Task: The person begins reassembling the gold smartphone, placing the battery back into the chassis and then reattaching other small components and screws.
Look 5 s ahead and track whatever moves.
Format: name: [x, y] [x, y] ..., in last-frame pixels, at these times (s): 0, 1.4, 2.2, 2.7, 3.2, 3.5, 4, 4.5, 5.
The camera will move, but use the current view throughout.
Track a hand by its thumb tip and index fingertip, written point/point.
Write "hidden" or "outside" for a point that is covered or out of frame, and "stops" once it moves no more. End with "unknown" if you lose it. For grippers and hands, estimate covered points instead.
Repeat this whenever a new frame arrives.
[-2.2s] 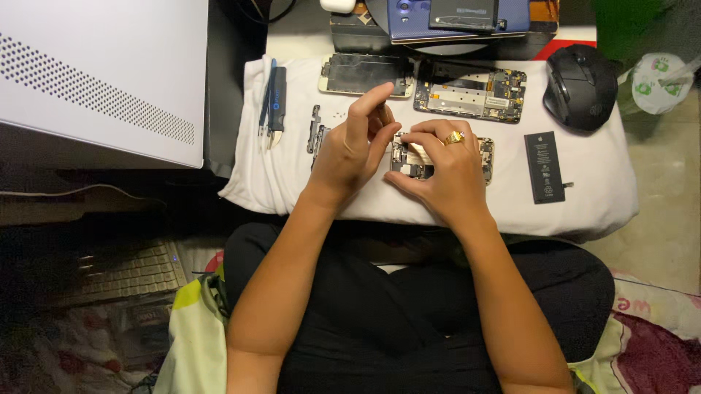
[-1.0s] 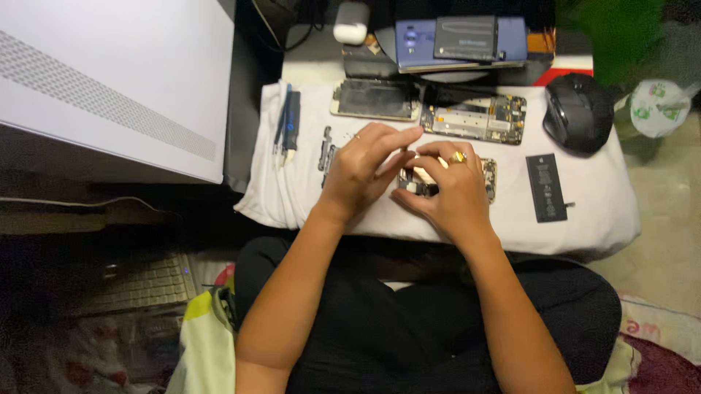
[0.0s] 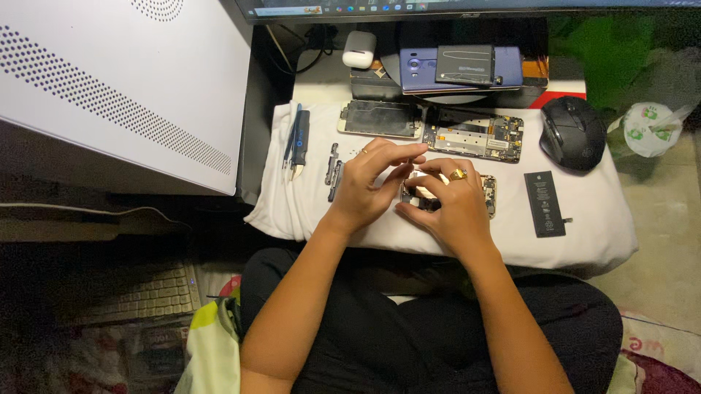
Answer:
gold precision screwdriver: [411, 165] [409, 165] [409, 166] [408, 166] [411, 166] [409, 165] [411, 162] [343, 127] [364, 138]
left hand: [414, 165]/[424, 147] [413, 165]/[423, 149] [415, 163]/[424, 149] [413, 163]/[422, 147] [415, 165]/[425, 149] [414, 164]/[424, 151] [417, 169]/[428, 141] [346, 126]/[332, 98] [367, 138]/[355, 110]

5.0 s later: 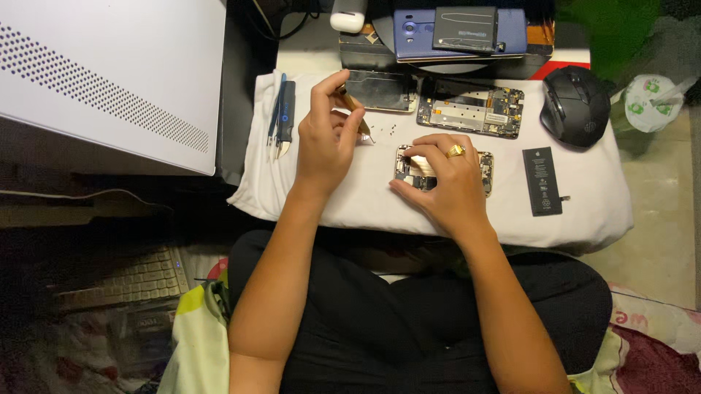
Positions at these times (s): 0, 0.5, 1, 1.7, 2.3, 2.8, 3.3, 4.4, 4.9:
gold precision screwdriver: [355, 111] [372, 119] [381, 125] [382, 126] [383, 127] [386, 128] [387, 130] [398, 137] [395, 136]
left hand: [359, 110]/[345, 79] [377, 116]/[352, 83] [386, 121]/[362, 88] [389, 123]/[365, 90] [390, 124]/[366, 91] [389, 125]/[366, 91] [387, 124]/[370, 91] [394, 135]/[386, 98] [392, 132]/[379, 98]
right hand: [392, 182]/[407, 156] [410, 161]/[410, 152] [409, 162]/[413, 158] [406, 163]/[414, 163] [409, 162]/[416, 165] stops

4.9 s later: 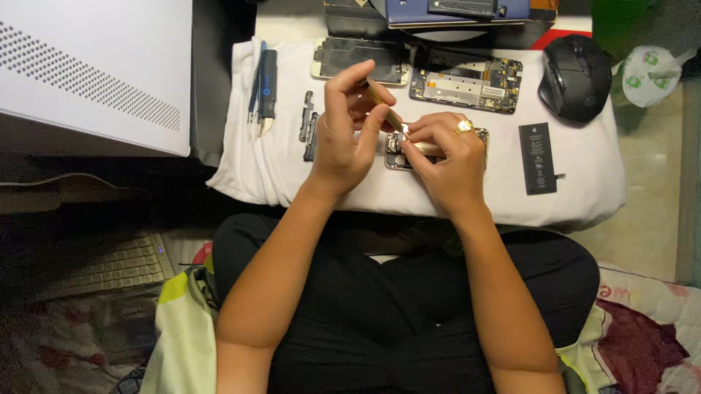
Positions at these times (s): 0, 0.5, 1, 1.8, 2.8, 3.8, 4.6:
left hand: [384, 107]/[369, 68] [383, 108]/[369, 70] [385, 109]/[372, 72] [388, 113]/[380, 77] [394, 121]/[391, 95] [395, 122]/[396, 97] [405, 130]/[418, 123]
right hand: [403, 136]/[412, 146] [403, 137]/[411, 143] [404, 138]/[412, 144] [401, 141]/[413, 142] [384, 164]/[398, 136] stops

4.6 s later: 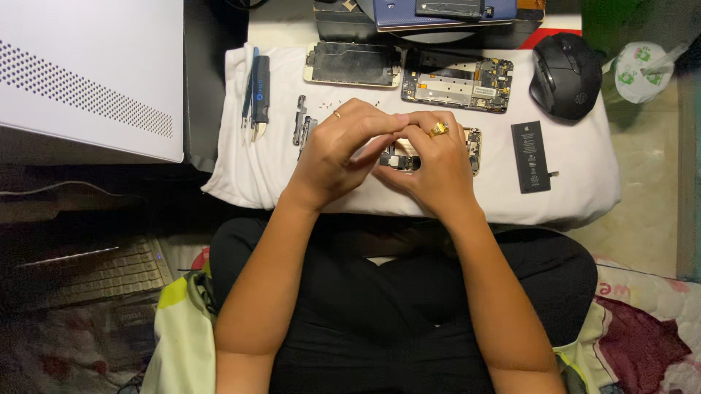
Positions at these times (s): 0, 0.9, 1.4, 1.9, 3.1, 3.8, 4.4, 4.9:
left hand: [395, 132]/[407, 125] [400, 134]/[397, 126] [393, 129]/[399, 124] [403, 139]/[398, 127] [396, 130]/[396, 132] [391, 129]/[394, 130] [372, 110]/[377, 98] [311, 88]/[321, 68]

